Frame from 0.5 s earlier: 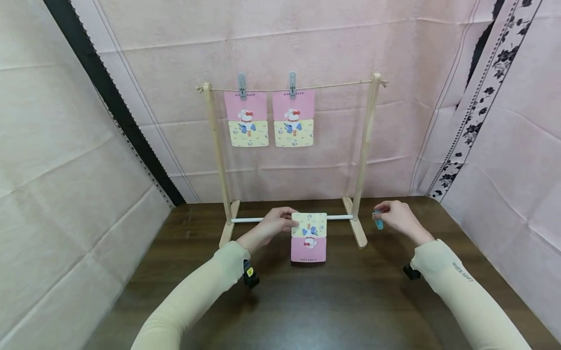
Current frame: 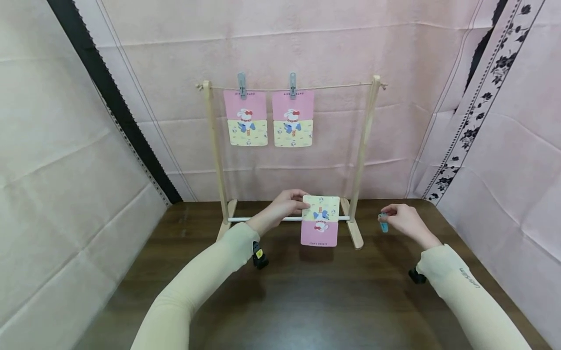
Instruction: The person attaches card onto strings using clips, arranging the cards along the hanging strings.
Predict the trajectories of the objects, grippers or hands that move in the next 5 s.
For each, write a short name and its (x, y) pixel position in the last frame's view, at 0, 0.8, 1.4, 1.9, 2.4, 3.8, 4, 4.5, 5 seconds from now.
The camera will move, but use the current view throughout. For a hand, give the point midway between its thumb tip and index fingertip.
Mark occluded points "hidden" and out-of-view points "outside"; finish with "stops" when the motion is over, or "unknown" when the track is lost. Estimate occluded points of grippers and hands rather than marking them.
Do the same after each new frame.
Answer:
pink and yellow Hello Kitty card: (320, 221) (331, 186) (335, 160) (339, 145) (341, 131) (346, 120) stops
blue plastic clip: (383, 224) (391, 224) (391, 222) (393, 221) (397, 209) (402, 75) (390, 63) (364, 72) (362, 77)
left hand: (309, 202) (318, 166) (322, 139) (324, 124) (325, 111) (332, 99) stops
right hand: (378, 214) (384, 214) (385, 213) (387, 212) (391, 199) (403, 62) (390, 51) (363, 61) (360, 65)

